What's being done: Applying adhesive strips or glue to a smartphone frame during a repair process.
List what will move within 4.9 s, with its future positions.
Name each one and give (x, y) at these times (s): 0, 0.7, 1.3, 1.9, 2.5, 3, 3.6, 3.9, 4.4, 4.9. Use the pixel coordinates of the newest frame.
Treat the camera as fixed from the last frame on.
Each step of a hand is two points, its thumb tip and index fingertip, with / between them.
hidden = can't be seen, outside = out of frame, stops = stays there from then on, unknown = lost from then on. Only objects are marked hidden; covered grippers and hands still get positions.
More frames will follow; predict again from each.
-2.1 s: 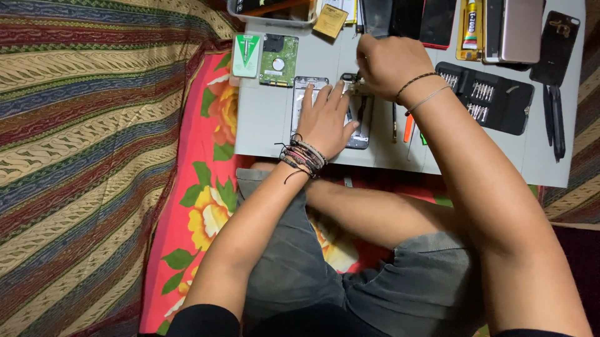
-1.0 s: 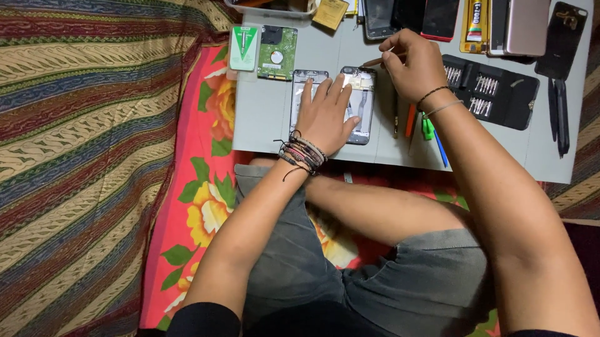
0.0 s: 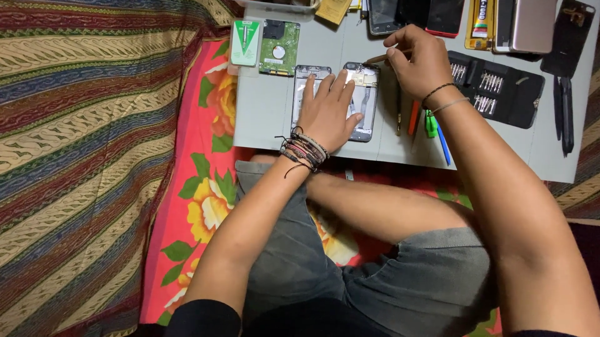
copper-colored precision screwdriver: (381, 58) (365, 58) (377, 55) (389, 55) (390, 56) (385, 57) (384, 60) (387, 59) (382, 58) (381, 57)
right hand: (394, 52)/(389, 45) (373, 46)/(367, 34) (391, 55)/(384, 48) (394, 56)/(390, 48) (397, 56)/(391, 49) (401, 60)/(391, 55) (402, 58)/(388, 57) (405, 60)/(391, 57) (399, 56)/(391, 54) (398, 58)/(390, 54)

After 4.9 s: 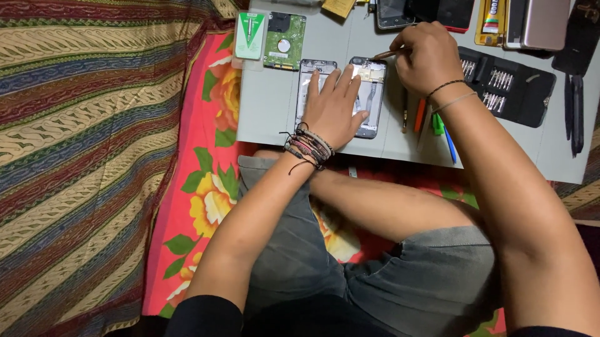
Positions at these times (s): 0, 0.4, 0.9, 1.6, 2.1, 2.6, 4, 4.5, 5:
copper-colored precision screwdriver: (388, 53) (390, 52) (391, 53) (392, 52) (388, 60) (384, 52) (398, 55) (384, 49) (375, 54)
left hand: (364, 112)/(355, 74) (364, 112)/(355, 75) (364, 112)/(354, 75) (364, 111)/(355, 75) (354, 70)/(351, 55) (306, 61)/(303, 69) (364, 117)/(358, 78) (371, 125)/(355, 77) (373, 124)/(356, 78)
right hand: (406, 54)/(398, 50) (406, 51)/(399, 48) (406, 53)/(400, 49) (412, 51)/(402, 48) (401, 58)/(392, 56) (400, 51)/(391, 48) (408, 57)/(406, 50) (391, 45)/(386, 44) (384, 40)/(385, 50)

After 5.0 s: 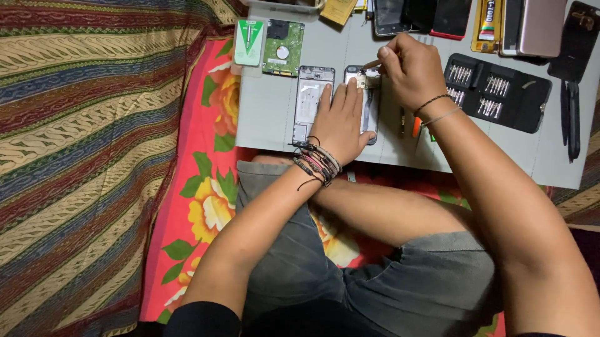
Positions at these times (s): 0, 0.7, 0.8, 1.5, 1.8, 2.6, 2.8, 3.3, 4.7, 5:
copper-colored precision screwdriver: (375, 64) (375, 62) (371, 64) (362, 67) (355, 69) hidden hidden hidden hidden hidden
left hand: (373, 131)/(356, 86) (374, 130)/(357, 86) (374, 131)/(357, 87) (374, 131)/(354, 90) (374, 131)/(352, 100) (371, 131)/(359, 85) (372, 130)/(358, 88) (371, 134)/(357, 87) (370, 137)/(357, 93) (370, 138)/(354, 101)
right hand: (384, 50)/(385, 60) (384, 48)/(385, 57) (379, 49)/(381, 60) (371, 54)/(374, 61) (364, 65)/(367, 62) (345, 50)/(363, 40) (357, 60)/(341, 50) (361, 78)/(342, 45) (363, 74)/(348, 53) (350, 69)/(356, 51)

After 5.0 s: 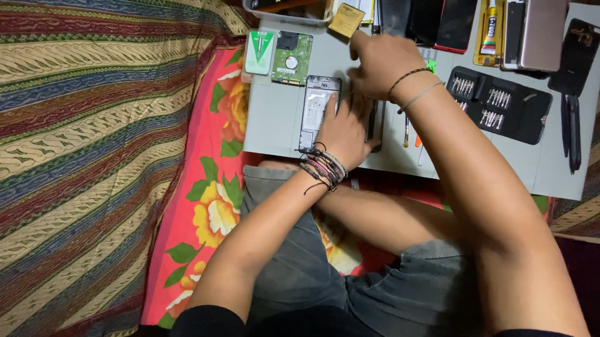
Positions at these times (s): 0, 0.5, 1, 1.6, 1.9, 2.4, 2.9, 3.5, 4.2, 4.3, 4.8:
copper-colored precision screwdriver: hidden (362, 75) (379, 72) (371, 78) (375, 70) (400, 73) (400, 77) (389, 80) (373, 95) (369, 97) (360, 98)
left hand: (375, 140)/(360, 104) (377, 140)/(356, 108) (376, 140)/(362, 96) (339, 93)/(340, 85) (310, 90)/(309, 87) (315, 100)/(315, 88) (352, 103)/(351, 88) (346, 109)/(345, 92) (347, 111)/(334, 87) (346, 111)/(333, 89) (346, 109)/(335, 98)
right hand: (357, 72)/(363, 54) (376, 72)/(367, 57) (384, 65)/(384, 69) (379, 68)/(374, 72) (383, 62)/(379, 66) (417, 82)/(403, 72) (417, 96)/(403, 81) (396, 103)/(389, 84) (391, 104)/(377, 94) (386, 105)/(373, 96) (371, 102)/(366, 98)

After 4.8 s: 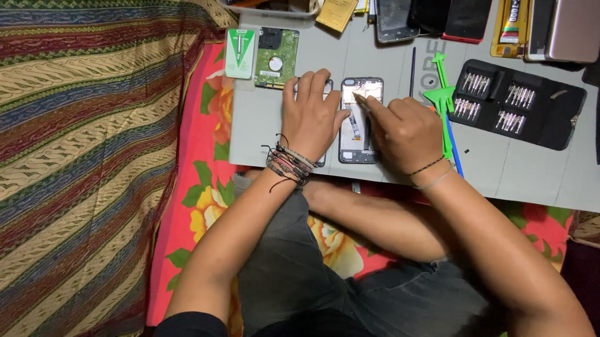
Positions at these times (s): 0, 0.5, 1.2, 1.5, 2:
copper-colored precision screwdriver: (363, 101) (362, 96) (363, 97) (364, 97) (374, 98)
right hand: (376, 106)/(369, 101) (373, 103)/(369, 97) (379, 106)/(371, 98) (380, 105)/(374, 99) (389, 102)/(381, 95)

